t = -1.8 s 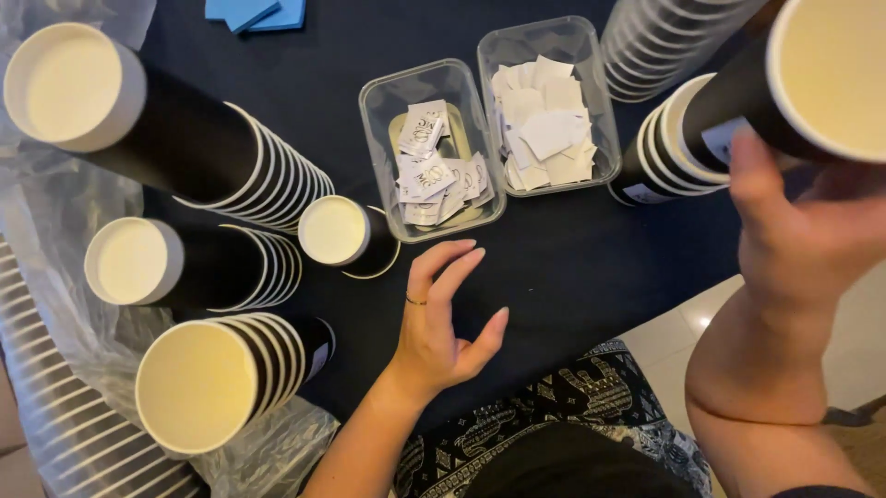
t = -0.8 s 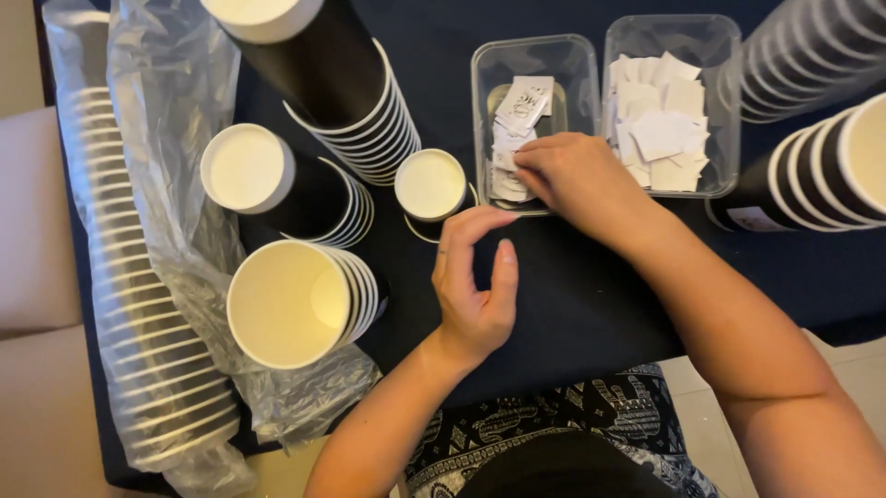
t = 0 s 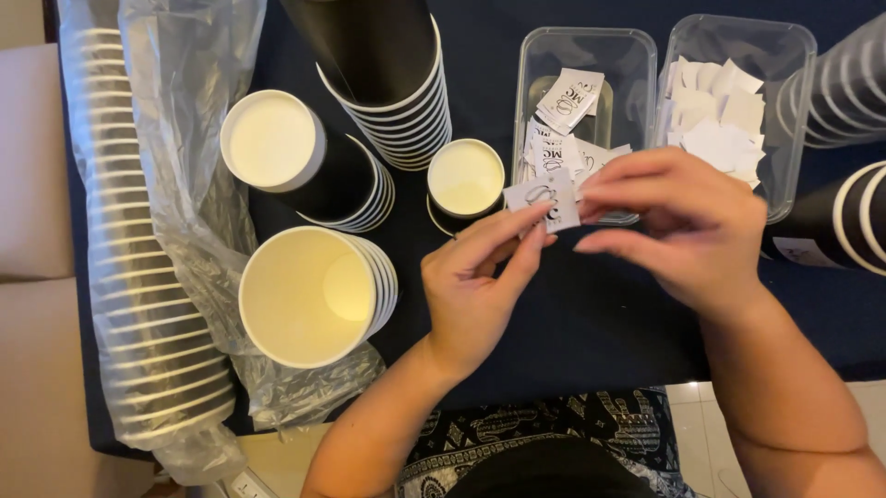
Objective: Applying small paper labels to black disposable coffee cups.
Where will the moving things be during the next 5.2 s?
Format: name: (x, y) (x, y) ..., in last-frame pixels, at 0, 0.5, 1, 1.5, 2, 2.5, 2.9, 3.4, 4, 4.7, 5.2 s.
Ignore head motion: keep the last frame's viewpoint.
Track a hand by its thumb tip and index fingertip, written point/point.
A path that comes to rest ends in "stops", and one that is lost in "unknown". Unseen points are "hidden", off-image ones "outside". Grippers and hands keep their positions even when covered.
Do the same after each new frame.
black paper cup: (465, 185) (465, 185) (465, 185) (465, 185) (465, 185) (465, 185) (465, 185) (465, 185) (465, 185) (497, 164) (527, 213)
white MC Coffee label: (543, 202) (531, 203) (533, 207) (533, 207) (534, 206) (533, 207) (559, 213) (543, 226) (569, 206) (609, 67) (676, 232)
white label backing paper: hidden hidden hidden hidden hidden hidden hidden (638, 174) (722, 152) stops
left hand: (540, 236)/(543, 208) (550, 240)/(531, 205) (552, 246)/(534, 214) (551, 245)/(533, 213) (551, 245)/(533, 213) (553, 245)/(534, 213) (574, 257)/(558, 220) (513, 250)/(509, 244) (570, 254)/(561, 241) (512, 311)/(503, 297) (552, 282)/(523, 207)
right hand: (580, 242)/(589, 199) (576, 236)/(573, 228) (579, 238)/(577, 233) (579, 240)/(575, 234) (578, 238)/(575, 234) (577, 238)/(576, 233) (581, 245)/(584, 236) (675, 160)/(678, 173) (599, 224)/(607, 206) (486, 211)/(534, 112) (546, 277)/(677, 231)

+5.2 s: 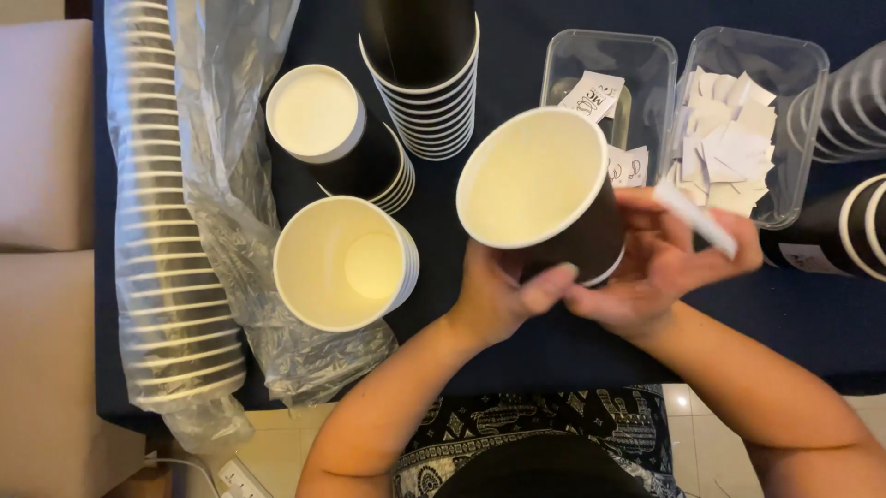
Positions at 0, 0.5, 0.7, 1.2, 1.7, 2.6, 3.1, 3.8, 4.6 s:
black paper cup: (547, 201) (571, 221) (584, 227) (591, 236) (593, 238) (606, 238) outside outside outside
white MC Coffee label: (695, 219) (629, 262) (606, 260) (604, 251) (602, 252) (610, 286) outside hidden hidden
left hand: (569, 266)/(543, 195) (569, 220)/(561, 186) (564, 221)/(570, 194) (579, 250)/(579, 195) (589, 241)/(586, 198) (574, 286)/(561, 187) (587, 285)/(610, 229) (517, 225)/(556, 183) (547, 213)/(567, 183)
right hand: (564, 260)/(696, 217) (673, 225)/(660, 233) (627, 224)/(639, 242) (626, 220)/(643, 238) (622, 222)/(650, 241) (605, 310)/(726, 155) outside (597, 184)/(594, 163) (606, 161)/(600, 152)

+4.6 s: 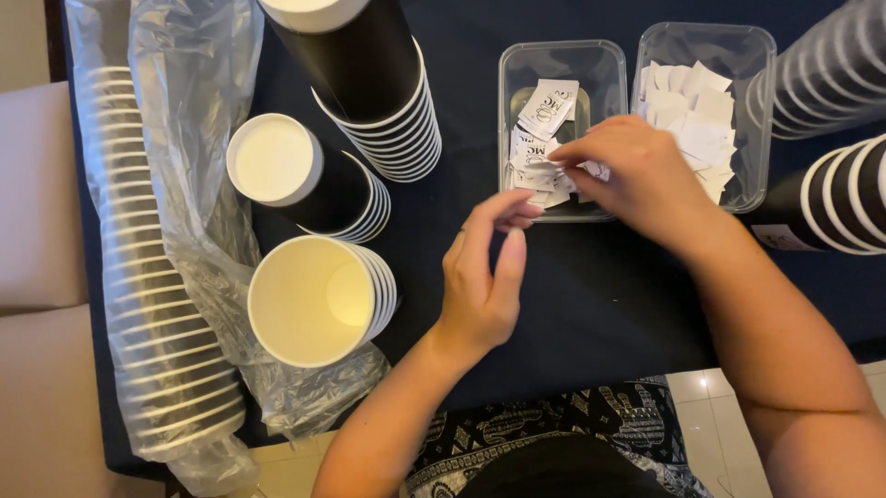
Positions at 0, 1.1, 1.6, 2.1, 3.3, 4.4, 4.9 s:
white MC Coffee label: (543, 166) (516, 197) (503, 202) stops
left hand: (510, 231)/(528, 199) (529, 219)/(508, 206) (529, 223)/(513, 199) stops
right hand: (573, 167)/(564, 160) (555, 221)/(553, 209) (548, 215)/(545, 211) (550, 221)/(548, 217) stops

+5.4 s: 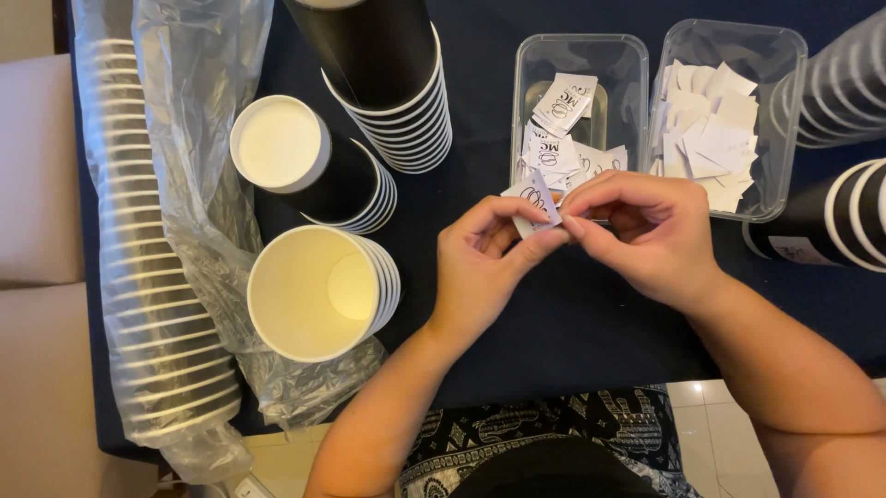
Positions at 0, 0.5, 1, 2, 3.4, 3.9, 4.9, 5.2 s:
white MC Coffee label: (534, 202) (559, 194) (567, 204) (517, 218) (520, 217) (521, 216) (532, 200) (542, 200)
white label backing paper: hidden hidden hidden hidden hidden hidden (680, 129) (689, 144)
left hand: (565, 234)/(546, 214) (522, 213)/(518, 216) (552, 225)/(558, 214) (538, 217)/(512, 198) (549, 229)/(530, 200) (546, 230)/(528, 201) (512, 212)/(506, 221) (527, 226)/(509, 211)
right hand: (563, 225)/(565, 221) (591, 206)/(592, 200) (562, 225)/(568, 227) (569, 213)/(566, 201) (568, 225)/(566, 219) (567, 227)/(565, 224) (691, 137)/(690, 146) (635, 157)/(656, 153)

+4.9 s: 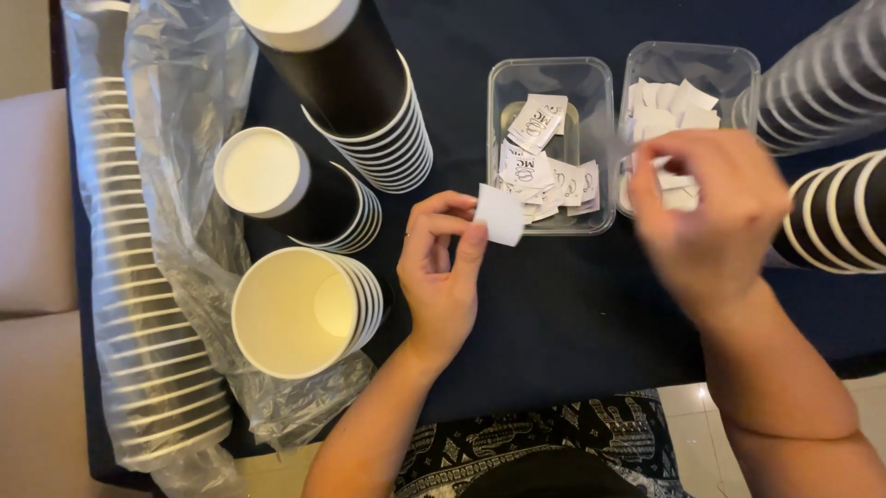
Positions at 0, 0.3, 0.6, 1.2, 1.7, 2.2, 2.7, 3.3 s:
white MC Coffee label: (500, 214) (509, 214) (518, 227) hidden hidden hidden hidden (712, 297)
white label backing paper: (630, 144) (639, 158) (646, 169) hidden hidden hidden hidden hidden
tall stack of upside-down black cups: (339, 87) (339, 87) (339, 87) (339, 87) (411, 163) (427, 175) (426, 152) (426, 152)
black paper cup: (321, 62) (321, 62) (321, 62) (321, 62) (411, 114) (513, 96) (606, 258) (581, 272)
left hand: (481, 227)/(477, 234) (496, 239)/(479, 225) (524, 259)/(481, 242) (446, 227)/(401, 198) (461, 205)/(348, 172) (475, 199)/(369, 161) (515, 361)/(570, 282) (538, 299)/(580, 239)
right hand: (646, 150)/(646, 158) (600, 170)/(618, 165) (537, 234)/(543, 224) (311, 122)/outside (384, 152)/outside (522, 149)/(532, 36) (683, 302)/(619, 202) (703, 356)/(717, 288)

